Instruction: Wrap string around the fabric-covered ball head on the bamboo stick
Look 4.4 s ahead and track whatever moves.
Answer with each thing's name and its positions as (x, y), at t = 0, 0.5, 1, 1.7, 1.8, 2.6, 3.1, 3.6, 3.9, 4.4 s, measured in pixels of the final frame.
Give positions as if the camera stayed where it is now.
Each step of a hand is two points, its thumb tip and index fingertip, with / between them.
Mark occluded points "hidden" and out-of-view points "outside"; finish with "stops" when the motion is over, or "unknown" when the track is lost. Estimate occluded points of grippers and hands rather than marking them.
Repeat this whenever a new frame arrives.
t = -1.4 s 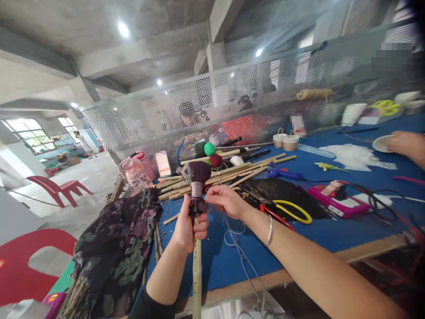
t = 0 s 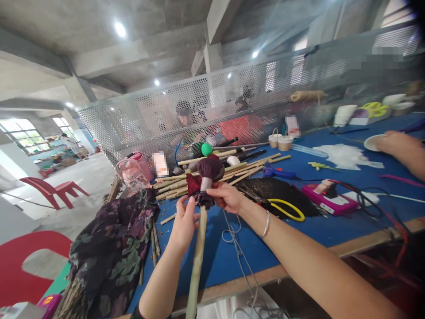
bamboo stick with fabric-covered ball head: (201, 232) (199, 231) (191, 228) (197, 231) (200, 229) (196, 239) (192, 241) (191, 246) (194, 235) (195, 236)
right hand: (206, 191)/(207, 193) (201, 193)/(207, 197) (199, 196)/(204, 200) (203, 201)/(200, 200) (203, 200)/(201, 200) (200, 197)/(203, 201) (199, 198)/(204, 199) (205, 204)/(200, 203) (202, 196)/(203, 198) (202, 193)/(205, 199)

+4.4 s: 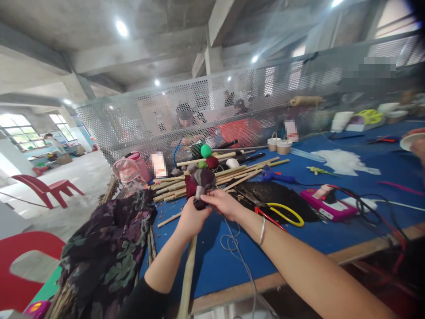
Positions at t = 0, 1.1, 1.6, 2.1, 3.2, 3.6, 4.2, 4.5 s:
bamboo stick with fabric-covered ball head: (193, 241) (197, 237) (177, 243) (179, 249) (178, 245) (178, 248) (178, 237) (184, 239)
grey string: (233, 243) (235, 243) (205, 246) hidden (203, 95) (219, 248) (220, 234) (223, 236)
left hand: (211, 209)/(204, 201) (193, 193)/(207, 202) (174, 194)/(182, 199) (173, 197)/(179, 203) (176, 197)/(182, 208) (187, 197)/(189, 210) (191, 195)/(190, 200) (186, 193)/(193, 204)
right hand: (201, 197)/(204, 203) (203, 201)/(202, 203) (219, 253)/(216, 259) unknown

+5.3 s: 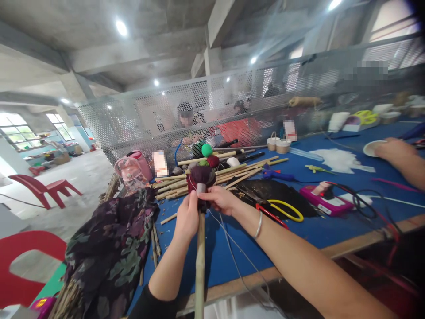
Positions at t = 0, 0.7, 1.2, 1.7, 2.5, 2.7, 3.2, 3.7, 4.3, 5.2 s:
grey string: (228, 237) (232, 235) (233, 243) (233, 237) (233, 232) (233, 232) (237, 237) (237, 240) (239, 233) (238, 236)
left hand: (195, 192)/(200, 195) (188, 191)/(202, 207) (193, 197)/(204, 221) (211, 194)/(208, 194) (190, 188)/(199, 205) (190, 189)/(198, 203) (194, 193)/(203, 214) (204, 193)/(208, 200) (203, 208)/(196, 212) (201, 210)/(203, 208)
right hand: (197, 195)/(203, 198) (203, 193)/(205, 197) (208, 201)/(201, 199) (200, 191)/(201, 195) (203, 193)/(206, 197) (202, 194)/(205, 198) (208, 194)/(208, 194) (198, 201)/(201, 204) (204, 195)/(206, 197) (205, 196)/(209, 196)

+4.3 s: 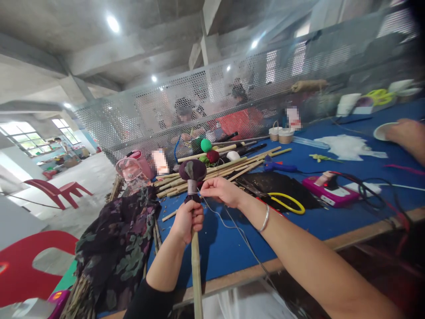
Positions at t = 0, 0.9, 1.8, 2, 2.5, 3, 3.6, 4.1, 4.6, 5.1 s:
grey string: (236, 229) (235, 231) (237, 227) (236, 227) (235, 230) (236, 238) (238, 239) (237, 226) (232, 230) (233, 231)
left hand: (201, 205)/(194, 210) (197, 208)/(200, 205) (190, 191)/(200, 205) (185, 190)/(197, 207) (179, 194)/(200, 212) (185, 173)/(187, 172) (190, 176)/(189, 175) (194, 196)/(201, 207) (181, 195)/(195, 213) (182, 198)/(196, 210)
right hand: (200, 193)/(203, 194) (201, 194)/(206, 193) (199, 192)/(204, 196) (203, 188)/(209, 191) (201, 194)/(203, 192) (192, 208)/(199, 208) (192, 209)/(204, 208) (200, 194)/(204, 198) (198, 195)/(204, 197) (197, 197)/(201, 197)

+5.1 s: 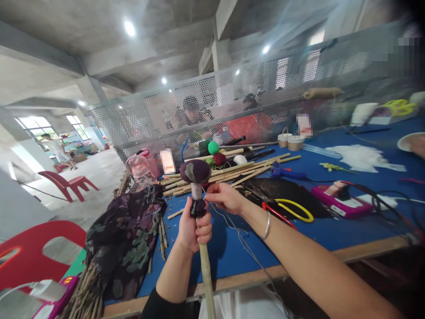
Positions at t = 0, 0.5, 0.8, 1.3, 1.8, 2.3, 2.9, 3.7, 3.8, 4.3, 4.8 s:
bamboo stick with fabric-covered ball head: (202, 239) (205, 234) (204, 232) (200, 231) (200, 232) (205, 232) (198, 235) (203, 238) (203, 238) (202, 240) (200, 241)
grey string: (239, 232) (241, 230) (242, 229) (234, 226) (231, 225) (235, 226) (232, 224) (233, 229) (233, 229) (236, 227) (234, 223)
left hand: (190, 197)/(203, 209) (200, 193)/(211, 201) (213, 189)/(213, 192) (198, 192)/(201, 201) (192, 190)/(203, 202) (187, 191)/(203, 198) (196, 191)/(201, 202) (201, 195)/(210, 205) (203, 197)/(211, 208) (202, 193)/(209, 204) (193, 191)/(202, 202)

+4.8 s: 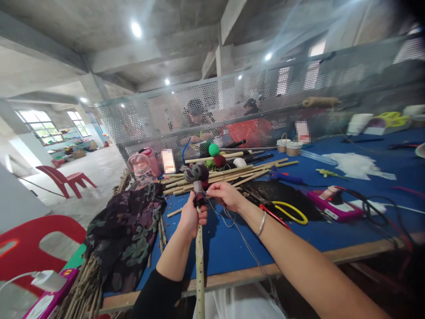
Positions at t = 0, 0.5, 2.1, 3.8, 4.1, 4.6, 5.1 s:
bamboo stick with fabric-covered ball head: (199, 237) (202, 240) (198, 235) (184, 238) (185, 231) stops
grey string: (232, 222) (232, 226) (234, 222) hidden (226, 205) (227, 200) (232, 181)
left hand: (195, 190)/(202, 201) (195, 192)/(211, 211) (208, 197)/(212, 208) (192, 195)/(187, 199) (194, 196)/(189, 200) stops

